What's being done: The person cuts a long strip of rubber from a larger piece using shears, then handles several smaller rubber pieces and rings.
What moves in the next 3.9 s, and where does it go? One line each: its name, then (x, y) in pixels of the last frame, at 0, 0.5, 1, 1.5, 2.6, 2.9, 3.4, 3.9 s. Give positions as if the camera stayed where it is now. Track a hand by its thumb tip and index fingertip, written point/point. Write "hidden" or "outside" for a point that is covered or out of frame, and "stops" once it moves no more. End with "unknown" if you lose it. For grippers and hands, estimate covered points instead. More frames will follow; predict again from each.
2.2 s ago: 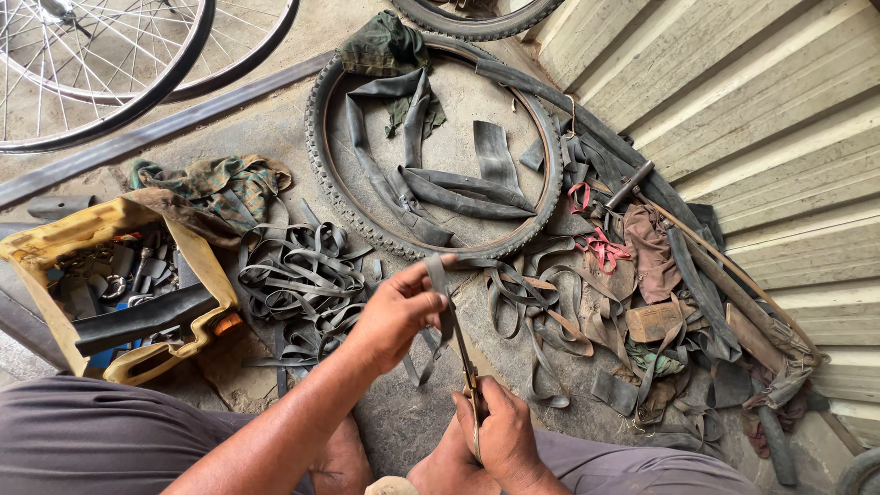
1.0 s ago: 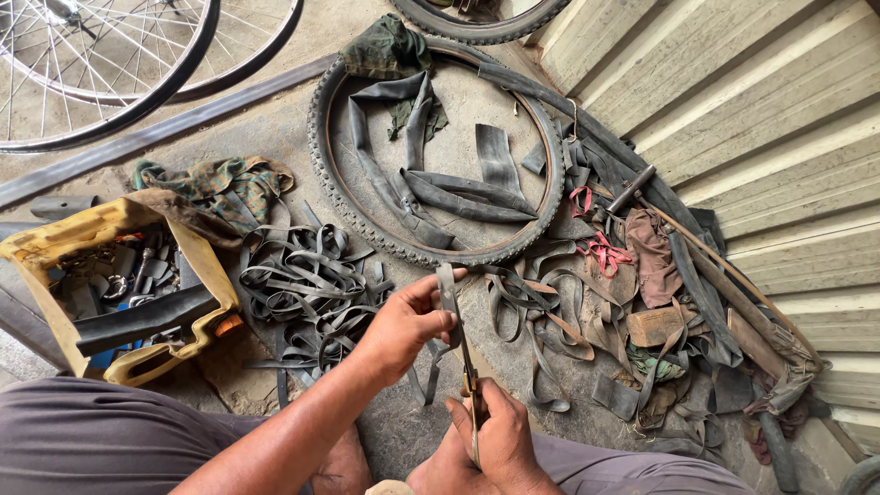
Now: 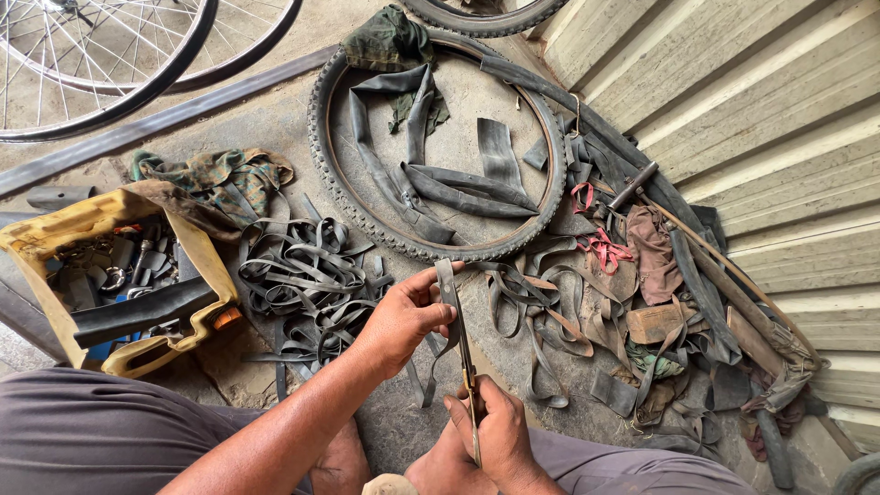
brass-handled shears: (467, 375) (466, 376) (462, 376) (457, 377) (456, 381) (457, 381) (529, 347) (502, 354)
long gray rubber strip: (447, 283) (444, 282) (425, 317) (426, 320) (425, 323) (428, 323) (483, 365) (470, 345)
left hand: (454, 314)/(461, 267) (450, 311)/(459, 267) (439, 293)/(437, 297) (436, 321)/(429, 326) (435, 312)/(431, 321) (436, 310)/(432, 320) (469, 381)/(458, 383) (428, 367)/(454, 333)
right hand: (447, 400)/(464, 398) (446, 402)/(464, 400) (442, 406)/(459, 401) (440, 414)/(447, 409) (439, 415)/(450, 415) (439, 412)/(451, 414) (499, 366)/(498, 352) (482, 380)/(481, 359)

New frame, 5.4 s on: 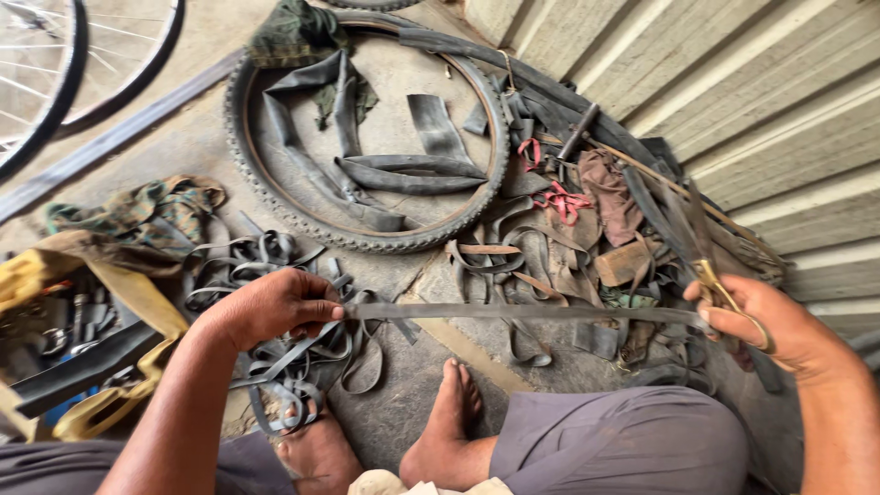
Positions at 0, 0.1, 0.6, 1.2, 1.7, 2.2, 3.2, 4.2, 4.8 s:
brass-handled shears: (707, 275) (716, 275) (728, 283) (602, 275) (573, 296) (545, 307) (488, 350) (490, 398) (484, 393)
long gray rubber strip: (516, 312) (513, 307) (518, 303) (415, 299) (478, 314) (507, 365) (478, 372) (443, 325) (434, 347)
left hand: (346, 313)/(334, 327) (340, 308)/(330, 321) (322, 290)/(319, 299) (289, 274)/(283, 261) (392, 295)/(389, 252) (467, 388)/(467, 382) (487, 413)/(500, 385) (443, 321)/(444, 327) (444, 336)/(445, 344)
right hand: (700, 312)/(693, 300) (704, 311)/(699, 301) (715, 317)/(710, 305) (599, 315)/(586, 300) (571, 344)/(555, 320) (549, 361)/(530, 336) (507, 382)/(490, 362) (487, 444)/(487, 428) (474, 434)/(485, 425)

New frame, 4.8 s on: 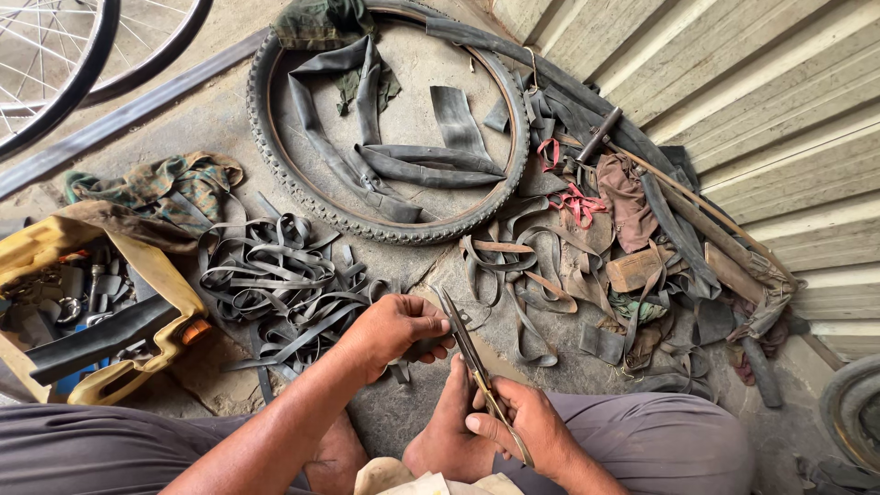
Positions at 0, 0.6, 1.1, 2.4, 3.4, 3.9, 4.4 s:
brass-handled shears: (481, 382) (477, 383) (477, 384) (508, 311) (522, 317) (478, 333) (461, 364)
long gray rubber strip: (435, 334) (434, 334) (433, 336) (467, 339) (460, 313) (435, 332) (406, 260)
left hand: (445, 323)/(445, 331) (444, 326)/(441, 334) (441, 324)/(438, 333) (458, 340)/(454, 333) (464, 325)/(460, 289) (432, 312)/(428, 310) (411, 275)/(398, 228)
right hand: (470, 421)/(481, 413) (463, 423)/(475, 409) (469, 418)/(485, 411) (477, 352)/(479, 318) (482, 336)/(489, 319) (450, 356)/(451, 350) (446, 403)/(446, 375)

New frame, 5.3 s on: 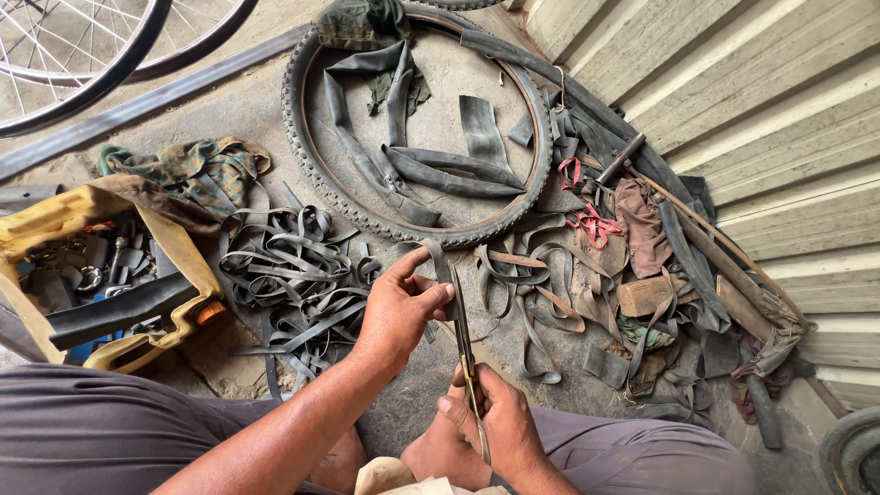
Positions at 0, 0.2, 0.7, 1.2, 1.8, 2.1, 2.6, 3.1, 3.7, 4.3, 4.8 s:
left hand: (449, 289)/(441, 253) (444, 286)/(447, 266) (444, 287)/(452, 258) (441, 287)/(445, 254) (450, 306)/(455, 260) (438, 290)/(445, 258) (451, 307)/(459, 260) (442, 290)/(452, 261) (450, 303)/(458, 261) (451, 307)/(459, 265) (446, 291)/(454, 257)

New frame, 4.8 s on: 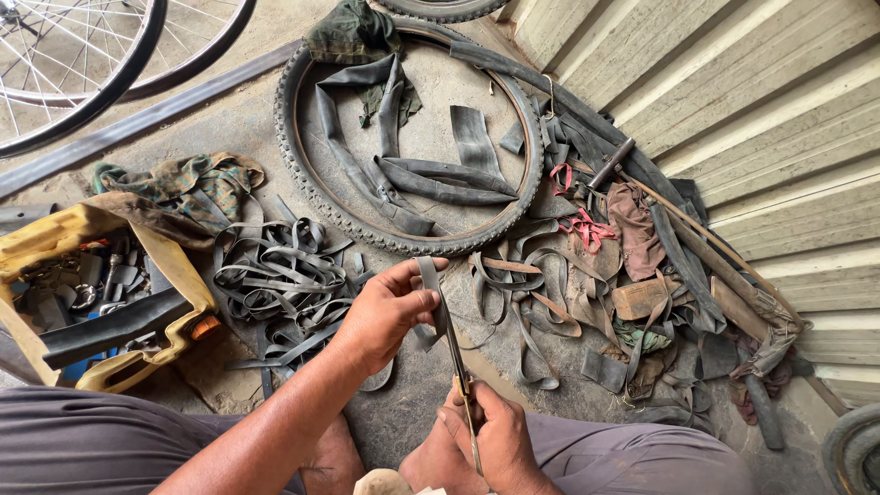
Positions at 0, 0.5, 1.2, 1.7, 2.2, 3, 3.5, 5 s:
left hand: (437, 298)/(445, 264) (441, 310)/(448, 264) (445, 321)/(453, 270) (438, 303)/(448, 268) (438, 305)/(448, 266) (442, 313)/(452, 269) (437, 299)/(443, 260) (443, 313)/(450, 260)

